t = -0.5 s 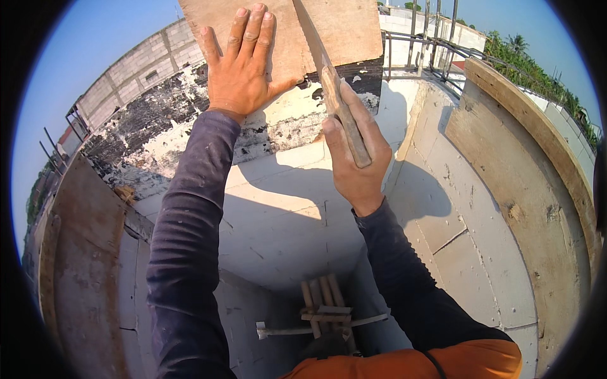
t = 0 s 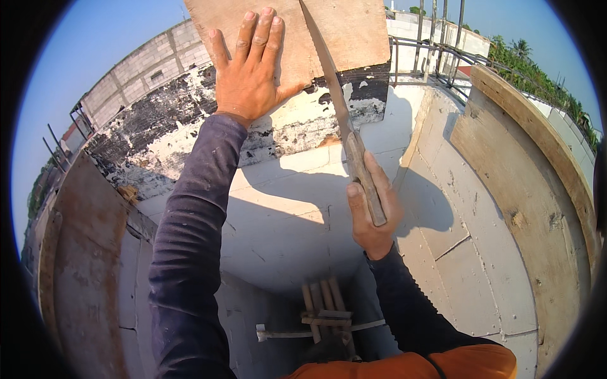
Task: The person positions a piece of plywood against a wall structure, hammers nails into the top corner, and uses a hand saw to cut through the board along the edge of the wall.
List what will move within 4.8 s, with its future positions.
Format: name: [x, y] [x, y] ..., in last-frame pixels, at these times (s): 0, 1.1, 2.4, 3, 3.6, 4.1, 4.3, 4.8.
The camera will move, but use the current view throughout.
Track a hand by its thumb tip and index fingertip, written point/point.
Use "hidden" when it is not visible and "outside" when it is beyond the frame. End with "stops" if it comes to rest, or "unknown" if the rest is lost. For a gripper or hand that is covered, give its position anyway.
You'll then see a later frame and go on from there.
hand saw with wooden handle: [349, 135] [344, 81] [351, 67] [350, 142] [343, 77] [340, 99] [337, 103] [347, 100]
tan plywood piece: hidden [266, 38] hidden [268, 55] [270, 48] [271, 42] [275, 36] [276, 45]
right hand: [348, 171]/[364, 137] [340, 132]/[358, 98] [346, 122]/[363, 93] [344, 182]/[359, 156] [337, 136]/[360, 108] [335, 145]/[352, 118] [327, 150]/[345, 124] [340, 147]/[359, 120]

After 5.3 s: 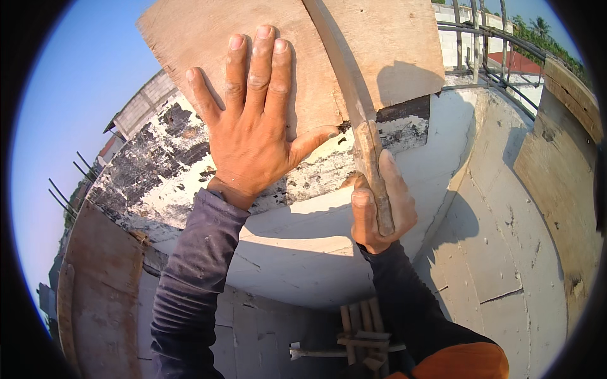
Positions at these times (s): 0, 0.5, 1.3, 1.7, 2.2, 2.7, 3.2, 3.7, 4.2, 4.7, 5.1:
hand saw with wooden handle: [364, 128] [367, 128] [431, 65] hidden [465, 0] outside hidden hidden hidden hidden hidden
tan plywood piece: [242, 64] [251, 79] [263, 56] [263, 54] [247, 50] [185, 67] [80, 310] outside hidden hidden hidden
tan plywood piece: [391, 49] [396, 69] [406, 14] [385, 30] [380, 24] outside hidden hidden outside outside hidden
left hand: [333, 132]/[282, 46] [333, 131]/[285, 41] [348, 142]/[314, 55] [336, 122]/[310, 54] [327, 100]/[204, 57] [193, 105]/[132, 131] [131, 375]/[105, 315] outside/[139, 374] unknown
right hand: [349, 192]/[380, 151] [363, 197]/[385, 150] [412, 227]/[411, 168] [515, 339]/[543, 259] [408, 57]/[437, 11] unknown

